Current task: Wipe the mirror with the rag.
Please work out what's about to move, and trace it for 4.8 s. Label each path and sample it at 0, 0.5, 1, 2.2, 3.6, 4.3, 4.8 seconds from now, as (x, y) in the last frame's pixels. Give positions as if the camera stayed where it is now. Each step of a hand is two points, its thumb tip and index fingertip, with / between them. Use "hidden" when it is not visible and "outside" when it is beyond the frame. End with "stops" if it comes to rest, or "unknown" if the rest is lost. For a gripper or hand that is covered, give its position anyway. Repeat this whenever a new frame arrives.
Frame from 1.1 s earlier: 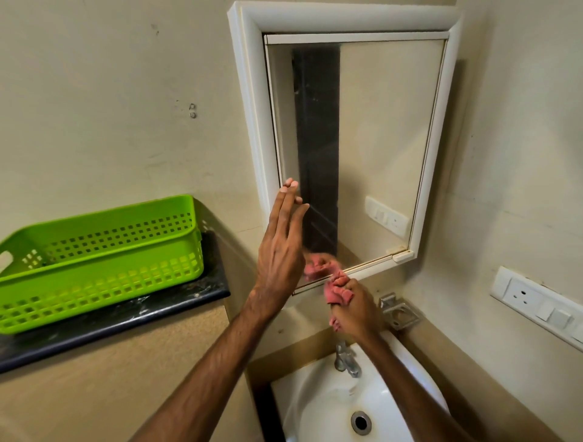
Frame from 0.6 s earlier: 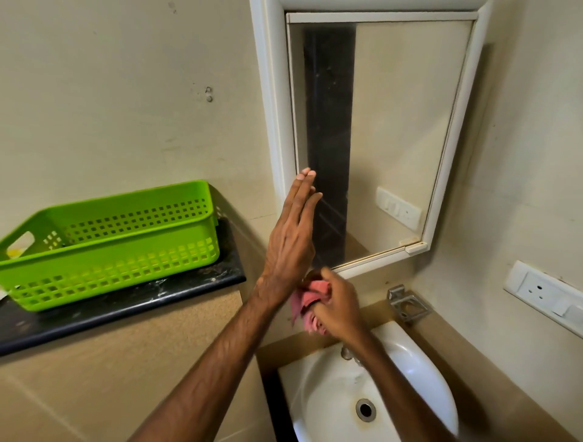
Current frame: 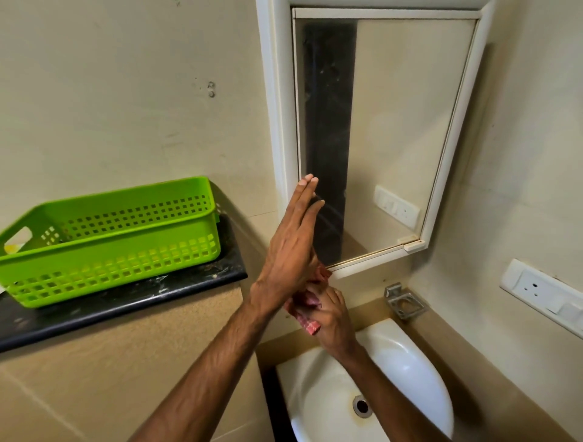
red checked rag: (307, 306) (371, 268) (435, 232) (390, 275) (343, 201) (360, 244) (338, 236)
left hand: (305, 240)/(319, 195) (332, 254)/(337, 217) (372, 237)/(392, 198) (394, 234)/(393, 210) (304, 231)/(284, 189) (287, 256)/(284, 196) (289, 248)/(281, 196)
right hand: (292, 317)/(290, 300) (368, 289)/(361, 276) (435, 236)/(437, 229) (385, 269)/(395, 267) (342, 218)/(348, 183) (365, 259)/(375, 242) (342, 248)/(346, 224)

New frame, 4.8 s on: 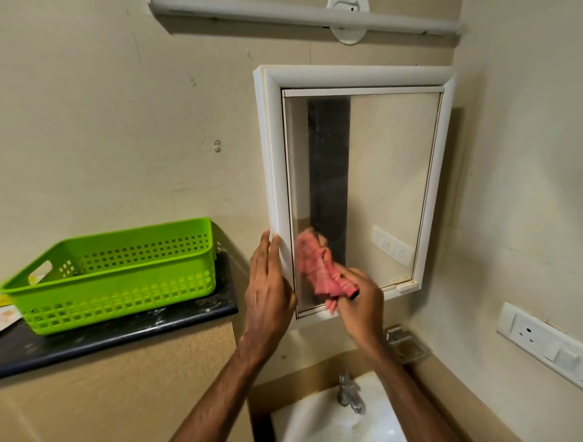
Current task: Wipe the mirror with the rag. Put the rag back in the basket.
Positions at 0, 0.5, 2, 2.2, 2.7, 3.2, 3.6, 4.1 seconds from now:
red checked rag: (326, 275) (389, 104) (332, 293) (321, 272) (227, 219) (146, 188) (164, 181) (172, 214)
left hand: (280, 285)/(273, 237) (294, 230)/(276, 179) (318, 244)/(288, 207) (292, 243)/(280, 213) (196, 203)/(165, 176) (133, 138)/(152, 172) (133, 219)/(134, 213) (178, 266)/(170, 238)
right hand: (330, 286)/(334, 264) (381, 133)/(393, 90) (331, 290)/(330, 275) (318, 277)/(325, 256) (229, 208)/(222, 190) (157, 164)/(145, 181) (173, 127)/(171, 139) (159, 178)/(154, 186)

